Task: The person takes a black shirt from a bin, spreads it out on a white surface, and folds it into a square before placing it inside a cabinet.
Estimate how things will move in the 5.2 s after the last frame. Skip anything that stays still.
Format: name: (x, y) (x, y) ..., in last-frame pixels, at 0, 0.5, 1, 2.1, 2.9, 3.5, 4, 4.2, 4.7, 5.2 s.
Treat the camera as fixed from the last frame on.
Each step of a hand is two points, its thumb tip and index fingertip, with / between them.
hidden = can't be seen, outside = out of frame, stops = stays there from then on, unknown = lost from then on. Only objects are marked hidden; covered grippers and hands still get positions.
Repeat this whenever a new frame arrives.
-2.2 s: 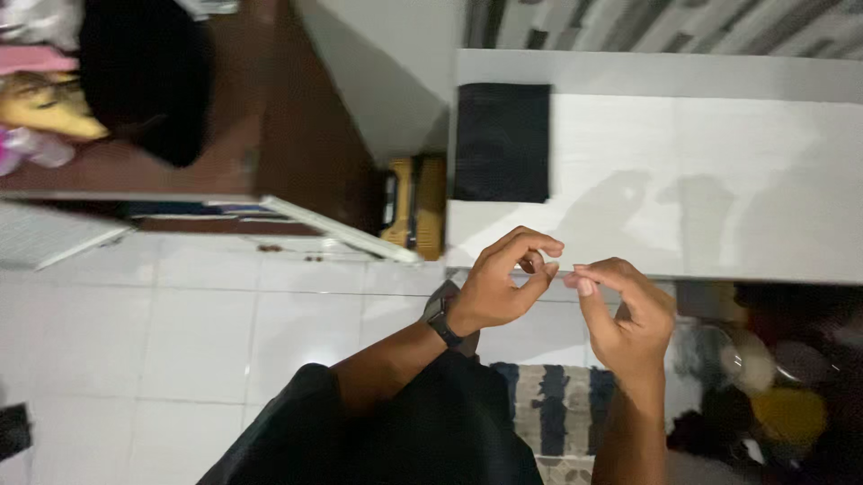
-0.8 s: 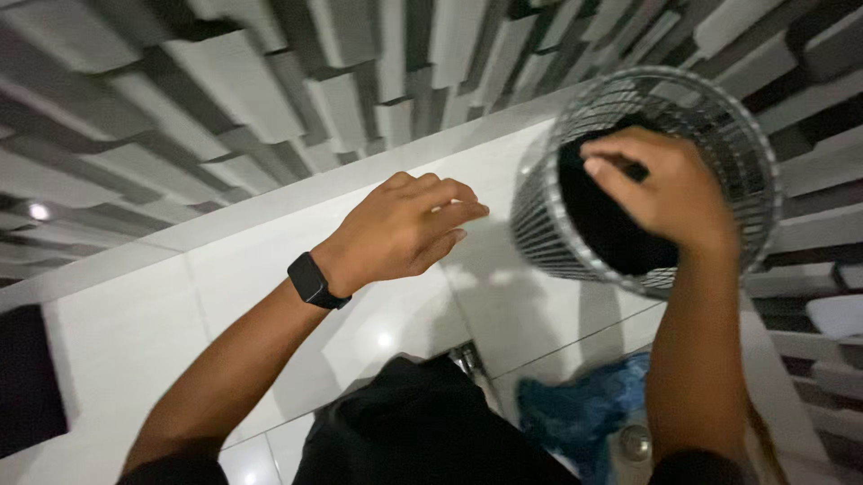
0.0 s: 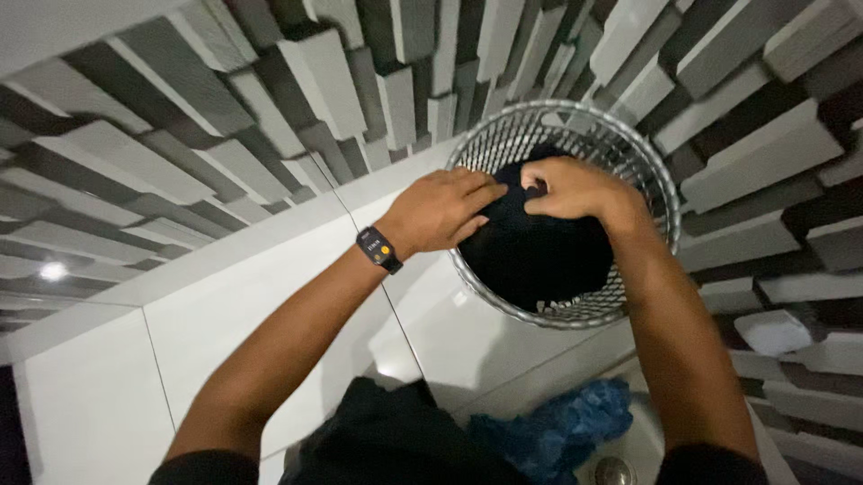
black polo shirt: (537, 240) (589, 198) (623, 193) (437, 68) (452, 74) (434, 125) (571, 208) (571, 224) (507, 240) (486, 257)
left hand: (483, 226)/(501, 192) (545, 163)/(532, 133) (532, 120)/(572, 8) outside outside outside (504, 238)/(531, 234) (482, 293)/(508, 234) (349, 291)/(326, 279) (370, 260)/(361, 243)
right hand: (532, 209)/(530, 190) (653, 112)/(680, 87) outside outside outside (657, 11)/outside (769, 19)/(784, 5) outside (385, 155)/(383, 132) (412, 251)/(420, 226)

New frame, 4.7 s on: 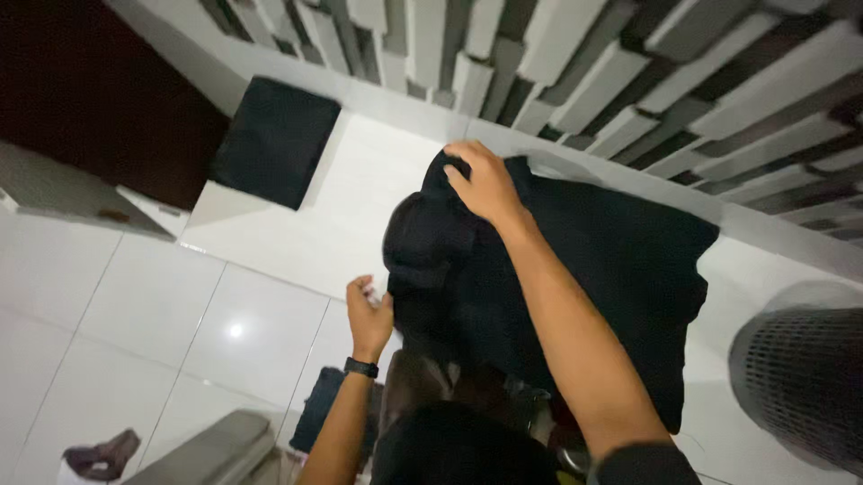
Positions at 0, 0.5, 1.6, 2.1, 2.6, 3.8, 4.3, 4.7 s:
black polo shirt: (560, 276) (535, 288) (534, 312) (524, 307) (537, 312) (530, 297) stops
left hand: (389, 292)/(369, 276) (415, 267)/(410, 249) (465, 269)/(467, 253) (453, 264)/(431, 245) (438, 239)/(425, 239) (509, 255)/(480, 243) (509, 262)/(496, 235) (491, 329)/(487, 298)
right hand: (449, 167)/(451, 143) (459, 265)/(472, 241) (529, 331)/(539, 308) (619, 270)/(636, 249) (626, 272)/(648, 247) (594, 275)/(603, 247) (661, 288)/(682, 262) (551, 326)/(558, 294)

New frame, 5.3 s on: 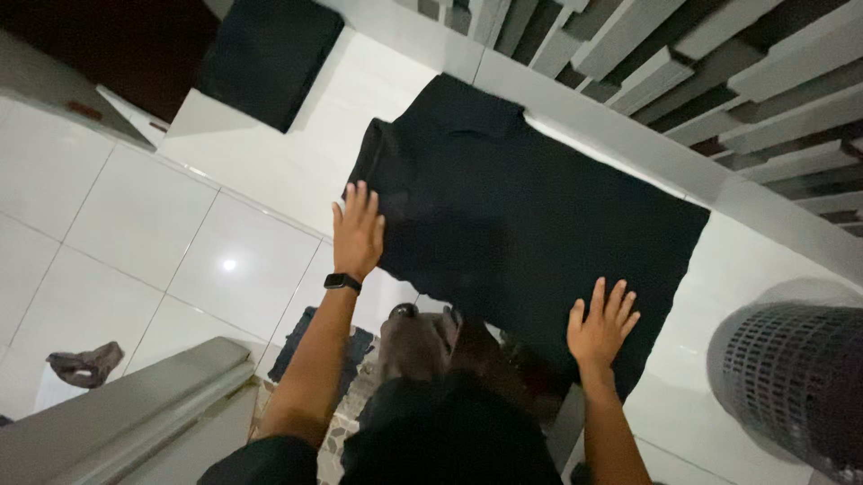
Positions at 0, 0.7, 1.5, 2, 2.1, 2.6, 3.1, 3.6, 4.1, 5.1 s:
black polo shirt: (519, 229) (522, 219) (519, 222) (517, 229) (517, 230) (523, 230) (543, 230) (545, 217) (550, 222) (496, 214)
left hand: (380, 217)/(373, 192) (347, 220)/(343, 226) (395, 187)/(392, 173) (409, 188)/(402, 167) (404, 185)/(404, 167) (405, 185)/(408, 168) (418, 187)/(410, 176) (420, 179)/(412, 167) (389, 133)/(378, 141) (329, 215)/(315, 215)
right hand: (579, 302)/(604, 279) (577, 291)/(603, 268) (574, 295)/(601, 272) (574, 300)/(600, 276) (575, 300)/(600, 276) (574, 300)/(606, 278) (436, 182)/(436, 167) (427, 167)/(433, 149) (427, 176)/(423, 156) (527, 279)/(549, 258)

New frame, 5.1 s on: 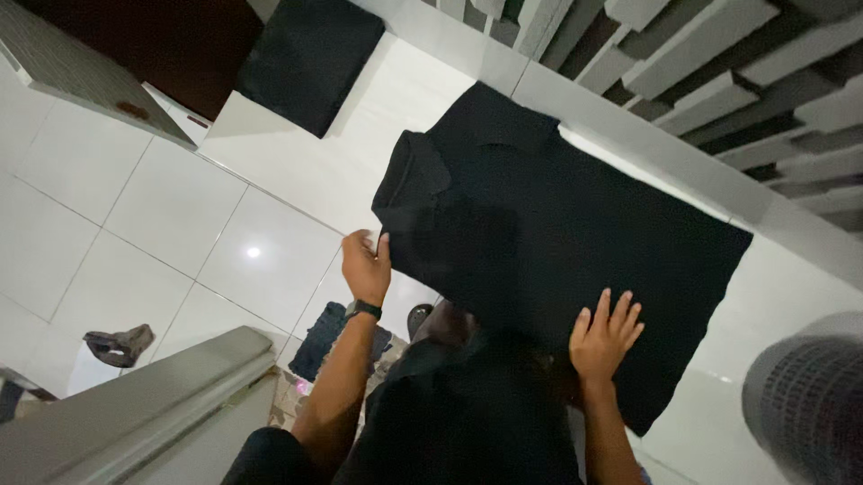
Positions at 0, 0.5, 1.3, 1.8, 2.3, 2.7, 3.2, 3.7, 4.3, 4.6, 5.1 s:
black polo shirt: (553, 242) (529, 246) (550, 246) (546, 233) (561, 229) (541, 239) (548, 229) (547, 235) (537, 239) (562, 239) (562, 239)
left hand: (384, 236)/(369, 235) (381, 231)/(370, 215) (387, 253)/(337, 246) (392, 277)/(377, 281) (442, 218)/(415, 187) (389, 203)/(388, 200) (410, 214)/(388, 202) (407, 206)/(392, 206) (394, 208)/(386, 207) (499, 260)/(493, 257) (506, 275)/(487, 224)
right hand: (583, 312)/(607, 291) (541, 305)/(567, 286) (629, 399)/(665, 404) (642, 389)/(651, 390) (671, 333)/(676, 316) (684, 321)/(690, 318) (678, 315)/(698, 315) (682, 316)/(691, 311) (683, 304)/(697, 301) (582, 291)/(591, 270) (697, 334)/(741, 325)

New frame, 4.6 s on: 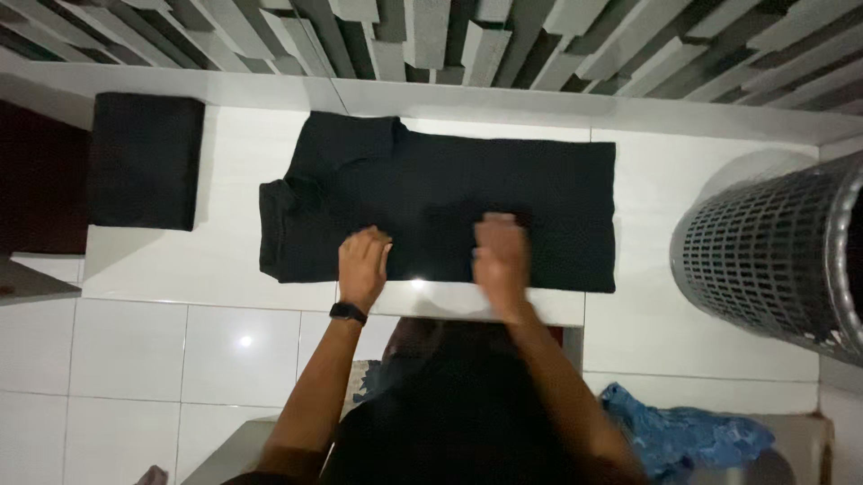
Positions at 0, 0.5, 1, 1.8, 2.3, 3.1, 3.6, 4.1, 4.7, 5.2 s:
black polo shirt: (442, 206) (442, 206) (442, 206) (435, 191) (440, 194) (434, 215) (427, 204) (427, 204) (427, 204) (423, 188)
left hand: (391, 242)/(386, 241) (407, 254)/(372, 211) (373, 253)/(347, 218) (281, 227)/(275, 222) (276, 217)/(265, 213) (291, 246)/(281, 255) (418, 284)/(385, 232) (457, 278)/(430, 237) (292, 251)/(258, 221) (269, 205)/(239, 180)
right hand: (482, 245)/(482, 223) (601, 249)/(633, 227) (525, 251)/(547, 218) (526, 248)/(549, 218) (523, 254)/(546, 225) (528, 254)/(545, 223) (524, 272)/(534, 243) (486, 261)/(504, 236) (544, 257)/(564, 228) (539, 244)/(547, 221)

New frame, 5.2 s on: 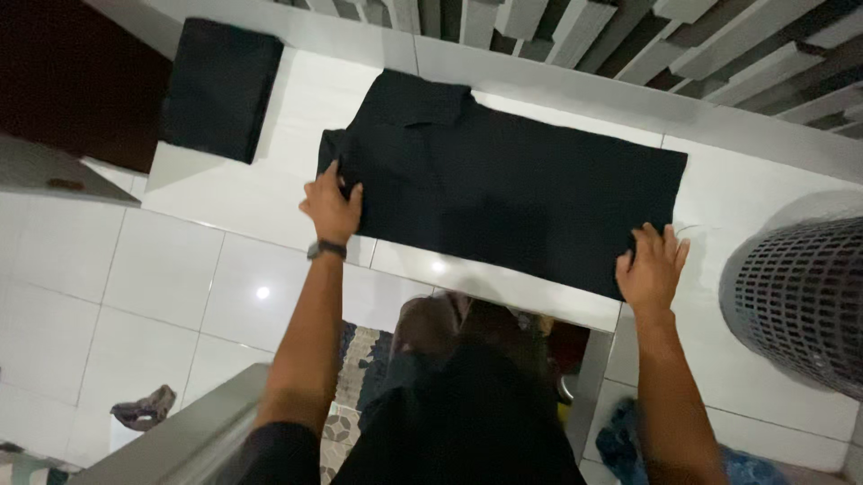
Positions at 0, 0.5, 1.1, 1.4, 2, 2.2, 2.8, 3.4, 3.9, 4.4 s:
black polo shirt: (502, 186) (487, 191) (492, 214) (488, 203) (495, 167) (492, 168) (494, 178) (490, 197) stops
left hand: (358, 188)/(335, 161) (316, 242)/(314, 235) (331, 273)/(324, 262) (318, 230)/(315, 222) (352, 169)/(343, 170) (347, 171)/(341, 172) (431, 227)/(421, 188) (503, 244)/(501, 213) (381, 251)/(358, 211) (356, 161)/(334, 137)
right hand: (626, 254)/(638, 230) (621, 315)/(628, 303) (610, 376)/(616, 360) (652, 327)/(653, 321) (650, 221)/(659, 218) (649, 225)/(648, 208) (651, 229)/(653, 225) (517, 240)/(530, 211) (599, 280)/(636, 262) (438, 200)/(445, 180)

